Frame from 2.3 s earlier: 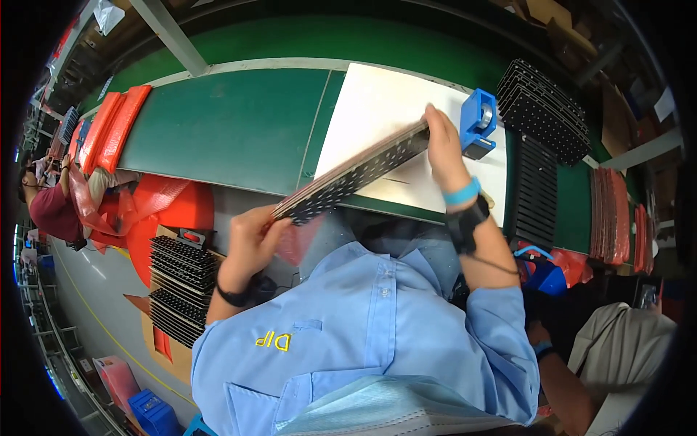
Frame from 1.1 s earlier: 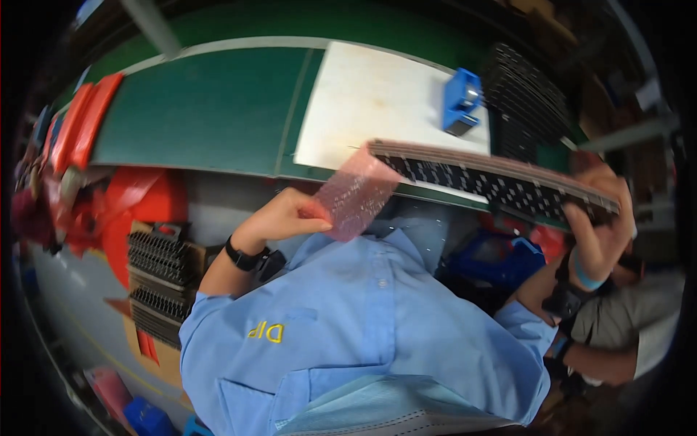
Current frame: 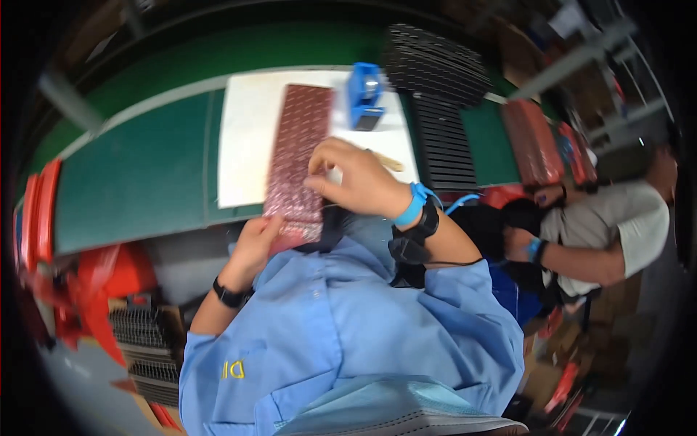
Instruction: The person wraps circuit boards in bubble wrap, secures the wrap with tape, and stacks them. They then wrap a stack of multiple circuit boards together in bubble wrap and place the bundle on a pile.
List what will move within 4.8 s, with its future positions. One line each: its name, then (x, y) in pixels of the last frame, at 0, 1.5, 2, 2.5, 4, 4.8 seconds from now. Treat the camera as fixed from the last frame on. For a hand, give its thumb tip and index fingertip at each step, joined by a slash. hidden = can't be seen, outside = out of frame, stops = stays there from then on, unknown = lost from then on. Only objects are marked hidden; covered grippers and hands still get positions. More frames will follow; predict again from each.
stack of circuit boards in pink bubble wrap: (300, 153) (284, 180) (284, 180) (271, 183) (269, 187) (521, 203)
long pink bubble wrap strip: (292, 231) (271, 256) (266, 253) (214, 239) (207, 257) (257, 203)
left hand: (282, 219)/(292, 222) (258, 240)/(272, 243) (254, 235)/(263, 245) (217, 258)/(214, 238) (201, 238)/(197, 240) (248, 221)/(248, 217)
right hand: (318, 179)/(325, 161) (316, 141)/(326, 124) (299, 93)/(313, 89) (344, 114)/(330, 132) (338, 170)/(345, 148) (504, 225)/(535, 195)

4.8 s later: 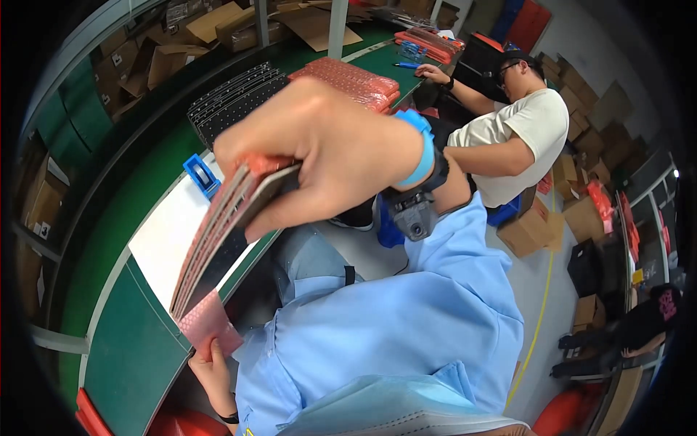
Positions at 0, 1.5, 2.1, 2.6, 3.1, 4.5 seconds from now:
stack of circuit boards in pink bubble wrap: (221, 223) (188, 251) (178, 237) (176, 221) stops
long pink bubble wrap strip: (210, 325) (250, 305) (246, 297) (239, 295) (240, 299) (228, 311)
small knife with wooden handle: (254, 214) (254, 214) (254, 214) (254, 214) (254, 214) (201, 305)
left hand: (215, 342)/(214, 338) (246, 310)/(254, 307) (253, 312)/(257, 304) (238, 308)/(251, 306) (236, 322)/(252, 323) (219, 311)/(216, 318)
right hand: (264, 230)/(252, 188) (220, 292)/(207, 277) (208, 283)/(194, 269) (199, 264)/(185, 256) (208, 273)/(191, 268) (216, 289)/(212, 286)

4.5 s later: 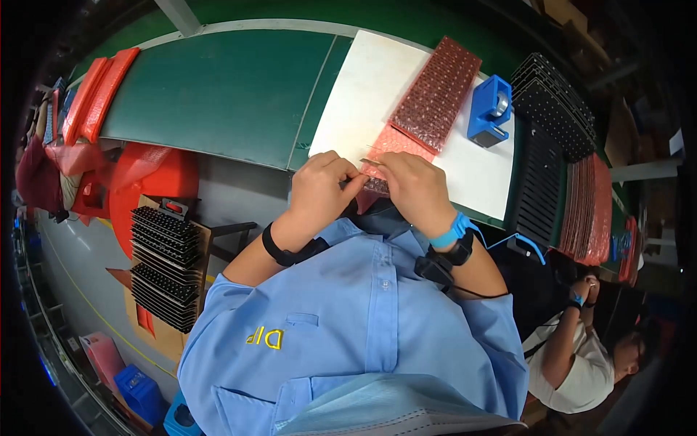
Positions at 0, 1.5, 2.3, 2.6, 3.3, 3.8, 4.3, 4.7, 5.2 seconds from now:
stack of circuit boards in pink bubble wrap: (436, 95) (436, 95) (429, 110) (429, 107) (438, 115) (431, 109) stops
long pink bubble wrap strip: (371, 190) (331, 221) hidden hidden hidden hidden hidden hidden hidden
blue tape dispenser: (490, 111) (490, 111) (490, 111) (490, 111) (500, 128) (492, 121) stops
small knife with wooden handle: (376, 166) (499, 174) stops
left hand: (365, 178)/(355, 178) (308, 219)/(306, 223) (378, 187)/(404, 167) (379, 178)/(404, 159) (396, 182)/(415, 162) (378, 180)/(405, 161) (379, 180)/(408, 161) (381, 175)/(409, 162) (387, 176)/(399, 155)
right hand: (394, 169)/(394, 163) (402, 173)/(398, 155) (483, 136)/(486, 136) (499, 121)/(491, 123) (512, 144)/(506, 140) (481, 148)/(477, 141) (467, 140)/(465, 137) (462, 145)/(457, 148) (455, 171)/(456, 172)

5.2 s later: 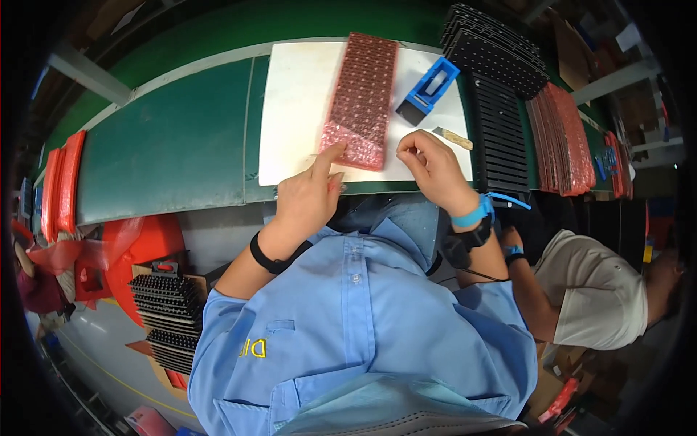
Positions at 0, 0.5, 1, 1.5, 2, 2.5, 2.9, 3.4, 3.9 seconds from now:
stack of circuit boards in pink bubble wrap: (362, 100) (362, 99) (364, 100) (363, 102) (364, 97) (364, 101) (393, 99) (579, 139) (567, 136)
long pink bubble wrap strip: hidden hidden hidden hidden hidden (317, 214) (302, 218) (308, 211) (306, 220)
left hand: (340, 177)/(344, 154) (351, 171)/(343, 160) (333, 166)/(332, 134) (335, 179)/(351, 154) (320, 169)/(331, 138) (305, 163)/(304, 128) (274, 161)/(283, 136) (285, 152)/(294, 139) (279, 160)/(290, 149)
right hand: (405, 150)/(406, 151) (369, 164)/(367, 151) (372, 147)/(370, 138) (359, 140)/(367, 125) (361, 108)/(380, 103) (377, 137)/(372, 136) (454, 163)/(435, 128) (597, 185)/(597, 172) (582, 163)/(581, 158)

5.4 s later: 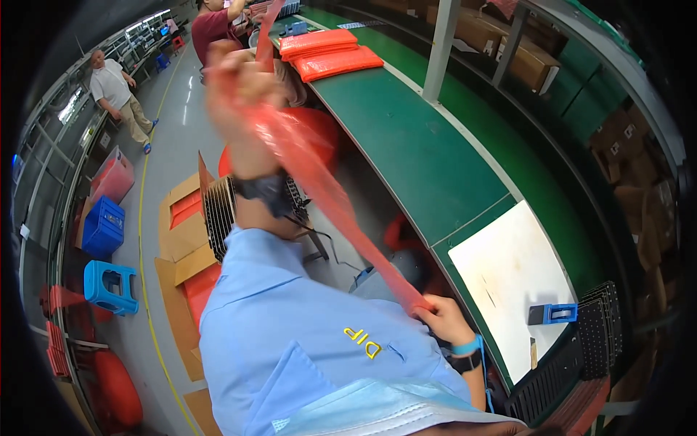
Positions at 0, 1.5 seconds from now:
long pink bubble wrap strip: (327, 196) (454, 291)
left hand: (217, 61)/(229, 53) (445, 291)/(445, 288)
right hand: (415, 311)/(414, 309) (469, 300)/(471, 297)

